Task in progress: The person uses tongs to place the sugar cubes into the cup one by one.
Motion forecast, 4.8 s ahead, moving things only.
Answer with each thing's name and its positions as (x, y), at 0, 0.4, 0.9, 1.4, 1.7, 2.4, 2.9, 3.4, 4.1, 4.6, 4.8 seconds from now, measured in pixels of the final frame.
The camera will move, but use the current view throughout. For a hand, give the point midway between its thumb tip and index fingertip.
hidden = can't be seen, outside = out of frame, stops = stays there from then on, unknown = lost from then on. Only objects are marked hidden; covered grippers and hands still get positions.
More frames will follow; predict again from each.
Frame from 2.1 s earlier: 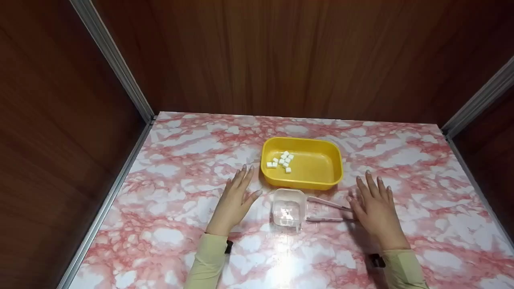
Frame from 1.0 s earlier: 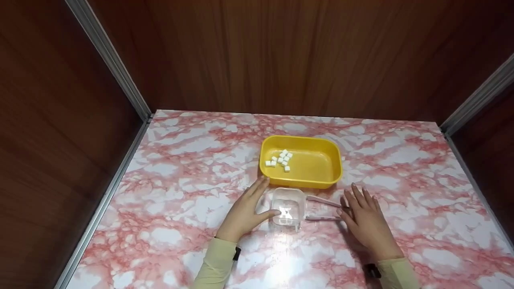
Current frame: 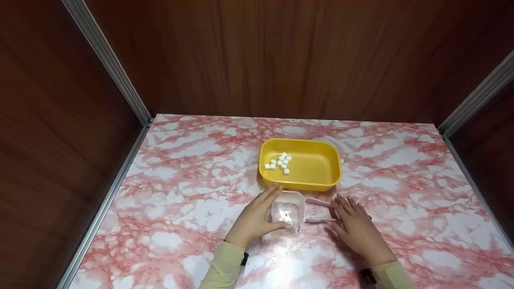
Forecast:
right hand: (333, 209) (331, 209) (324, 211) (323, 210) (324, 209) (327, 206) (328, 205) (325, 206) (324, 209) (331, 212) (332, 210)

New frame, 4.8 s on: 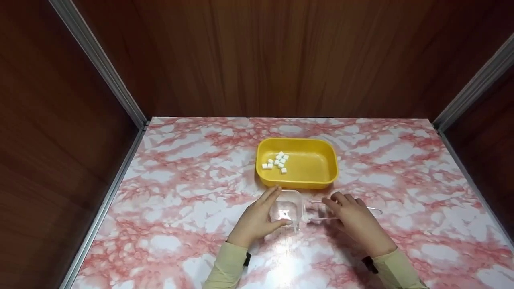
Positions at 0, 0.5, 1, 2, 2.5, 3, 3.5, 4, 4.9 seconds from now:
pink plastic tongs: (342, 210) (349, 203) (350, 194) (340, 178) (335, 170) (330, 159) (326, 152) (321, 146) (315, 144)
right hand: (331, 208) (338, 198) (339, 190) (330, 175) (325, 169) (320, 159) (316, 153) (312, 145) (307, 144)

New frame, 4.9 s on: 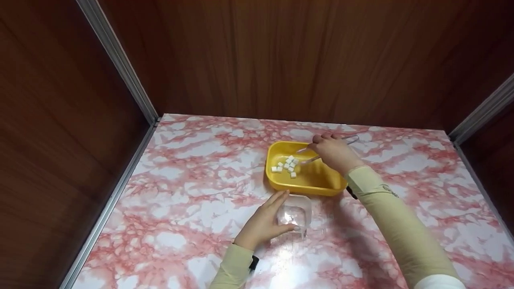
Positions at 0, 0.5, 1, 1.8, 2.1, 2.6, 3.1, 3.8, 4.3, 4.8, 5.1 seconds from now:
white sugar cube: (293, 165) (293, 165) (293, 165) (293, 165) (293, 165) (295, 164) (296, 164) (298, 164) (300, 162) (304, 160) (306, 160)

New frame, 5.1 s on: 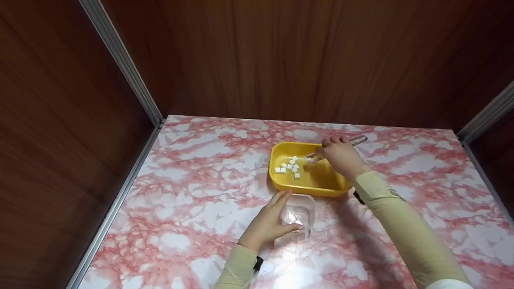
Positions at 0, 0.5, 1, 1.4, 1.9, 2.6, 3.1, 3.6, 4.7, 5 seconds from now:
pink plastic tongs: (336, 149) (336, 150) (338, 151) (341, 152) (345, 155) (341, 168) (331, 181) (326, 192) (323, 197) (323, 196)
white sugar cube: (309, 161) (309, 161) (310, 162) (311, 162) (313, 166) (307, 180) (300, 194) (295, 208) (293, 213) hidden
right hand: (326, 153) (327, 153) (328, 155) (332, 154) (335, 157) (329, 172) (319, 189) (316, 198) stops

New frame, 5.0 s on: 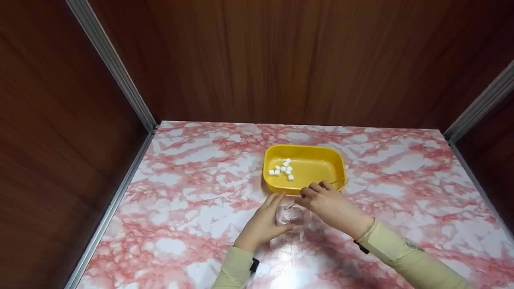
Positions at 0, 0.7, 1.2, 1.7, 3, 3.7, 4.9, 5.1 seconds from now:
pink plastic tongs: (316, 196) (321, 186) (325, 176) (327, 170) (324, 159) (319, 158) (312, 161) (312, 161)
right hand: (309, 201) (313, 191) (314, 184) (318, 174) (314, 160) (310, 160) (297, 173) (300, 170)

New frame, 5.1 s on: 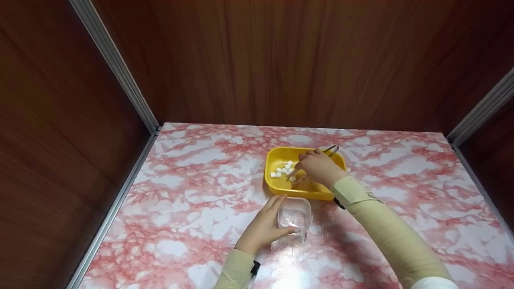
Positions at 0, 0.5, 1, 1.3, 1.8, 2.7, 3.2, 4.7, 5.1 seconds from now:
pink plastic tongs: (314, 164) (313, 163) (313, 163) (313, 163) (315, 165) (321, 165) (325, 163) (329, 175) (324, 186)
white sugar cube: (292, 179) (292, 180) (293, 180) (293, 181) (295, 183) (298, 180) (299, 176) (298, 189) (295, 199)
right hand: (302, 173) (301, 173) (306, 170) (306, 172) (307, 173) (311, 171) (316, 166) (321, 179) (314, 193)

